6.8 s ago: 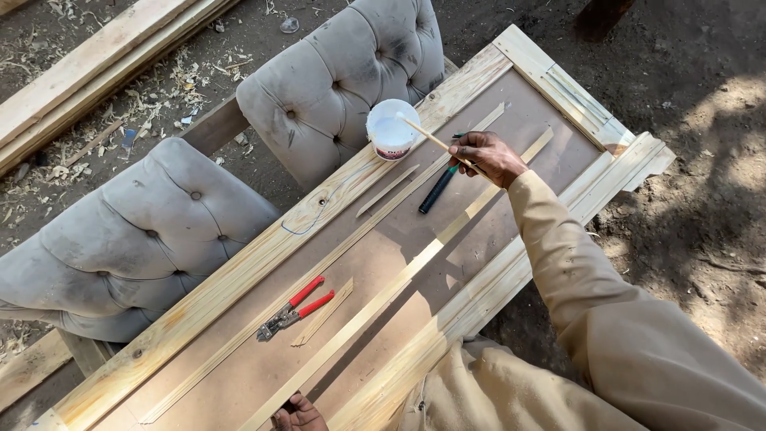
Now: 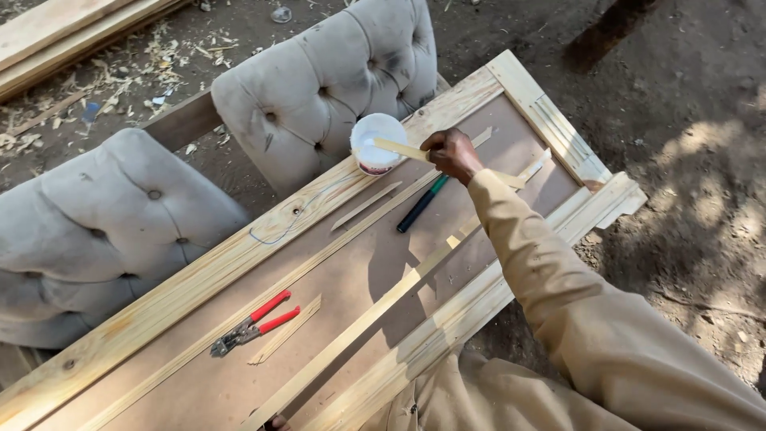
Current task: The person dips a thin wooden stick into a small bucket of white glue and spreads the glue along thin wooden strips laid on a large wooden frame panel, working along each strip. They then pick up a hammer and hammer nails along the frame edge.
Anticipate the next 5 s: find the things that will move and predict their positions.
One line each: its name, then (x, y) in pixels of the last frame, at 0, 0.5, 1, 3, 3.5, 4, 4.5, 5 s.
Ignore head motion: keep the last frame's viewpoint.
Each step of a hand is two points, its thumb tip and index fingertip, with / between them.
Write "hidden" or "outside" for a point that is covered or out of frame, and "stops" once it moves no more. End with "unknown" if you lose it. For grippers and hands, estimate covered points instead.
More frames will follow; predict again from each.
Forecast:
short flat wooden glue stick: (445, 160) (447, 162) (527, 218) (581, 223) (591, 212) (552, 237) (512, 273) (505, 290)
long thin mitred wooden strip: hidden hidden (371, 316) hidden hidden (365, 303) (351, 322) (344, 326)
right hand: (429, 158)/(422, 151) (445, 168)/(447, 156) (529, 222)/(521, 209) (576, 210)/(571, 201) (581, 204)/(577, 194) (558, 243)/(553, 231) (522, 282)/(516, 270) (506, 294)/(501, 286)

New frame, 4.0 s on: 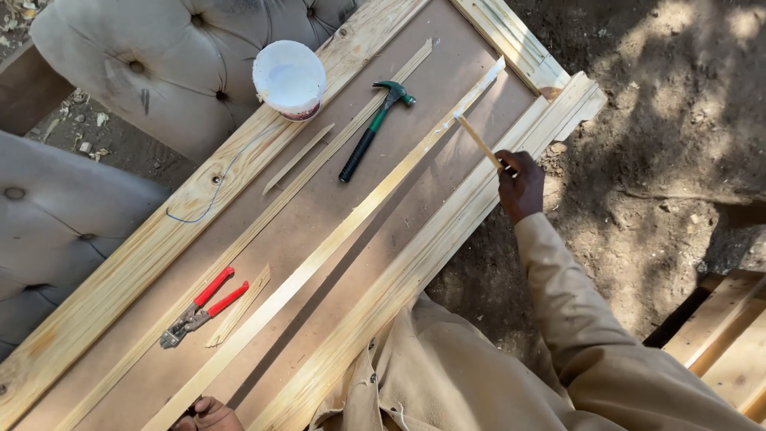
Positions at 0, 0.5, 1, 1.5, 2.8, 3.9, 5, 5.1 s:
short flat wooden glue stick: (496, 162) (452, 209) (446, 230) (454, 199) (404, 242) (396, 253) (330, 58) (330, 63)
long thin mitred wooden strip: (316, 260) (286, 291) (277, 298) (268, 303) (207, 345) (209, 323) (246, 316) (247, 313)
left hand: (174, 424)/(178, 418) (193, 415)/(176, 414) (193, 409)/(177, 405) (185, 407)/(169, 402) (164, 402)/(154, 392) (170, 364)/(162, 357) (183, 383)/(184, 370) (182, 381)/(185, 368)
right hand: (502, 168)/(496, 155) (464, 218)/(456, 206) (447, 234)/(441, 226) (466, 209)/(457, 192) (423, 254)/(403, 238) (400, 259)/(395, 246) (305, 67)/(294, 64) (304, 71)/(294, 66)

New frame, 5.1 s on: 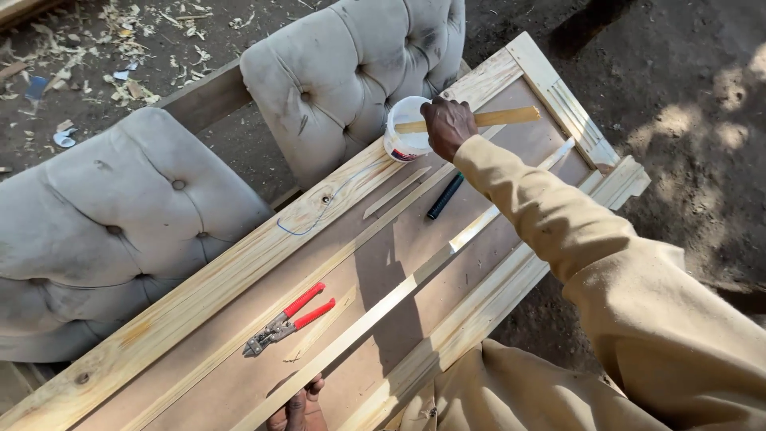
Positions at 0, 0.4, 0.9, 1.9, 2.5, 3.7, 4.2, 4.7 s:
short flat wooden glue stick: (467, 120) (473, 147) (470, 161) (520, 331) (530, 366) outside outside outside
long thin mitred wooden strip: (358, 328) (358, 323) (366, 322) (388, 332) (395, 365) (387, 424) (370, 422) (374, 408)
left hand: (297, 388)/(296, 376) (299, 384)/(302, 372) (297, 386)/(296, 370) (311, 412)/(311, 400) outside/(325, 420) outside outside outside
right hand: (442, 122)/(433, 118) (451, 137)/(442, 135) (466, 160)/(466, 155) (519, 333)/(520, 320) (536, 376)/(527, 353) outside outside outside/(498, 429)

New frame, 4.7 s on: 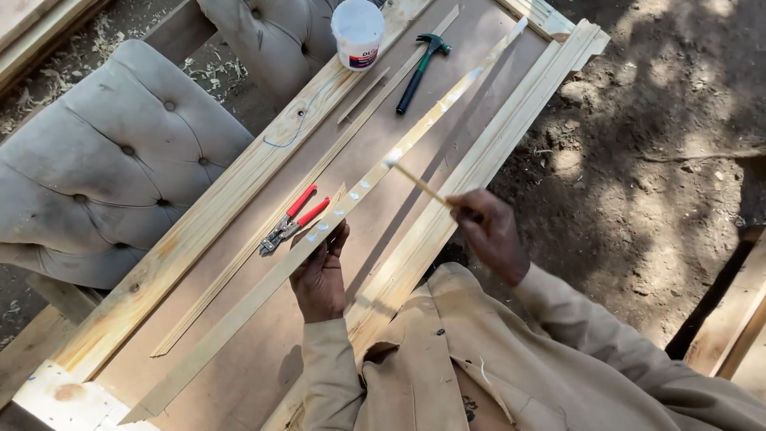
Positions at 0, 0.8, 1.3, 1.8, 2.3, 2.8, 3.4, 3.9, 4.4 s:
short flat wooden glue stick: (451, 206) (472, 190) (484, 160) (499, 140) (520, 115) (524, 101) (531, 84) outside outside
long thin mitred wooden strip: (345, 206) (362, 191) (377, 172) (381, 159) (377, 164) (372, 163) (377, 162) (381, 161) (388, 185)
left hand: (325, 246)/(315, 232) (323, 244)/(312, 224) (325, 234)/(309, 220) (316, 233)/(304, 219) (307, 240)/(305, 232) (293, 235)/(283, 227) unknown
right hand: (457, 217)/(451, 203) (473, 197)/(467, 187) (489, 166)/(486, 158) (500, 142)/(499, 134) (522, 113)/(518, 110) (524, 107)/(523, 96) (531, 87)/(530, 84) outside outside/(365, 4)

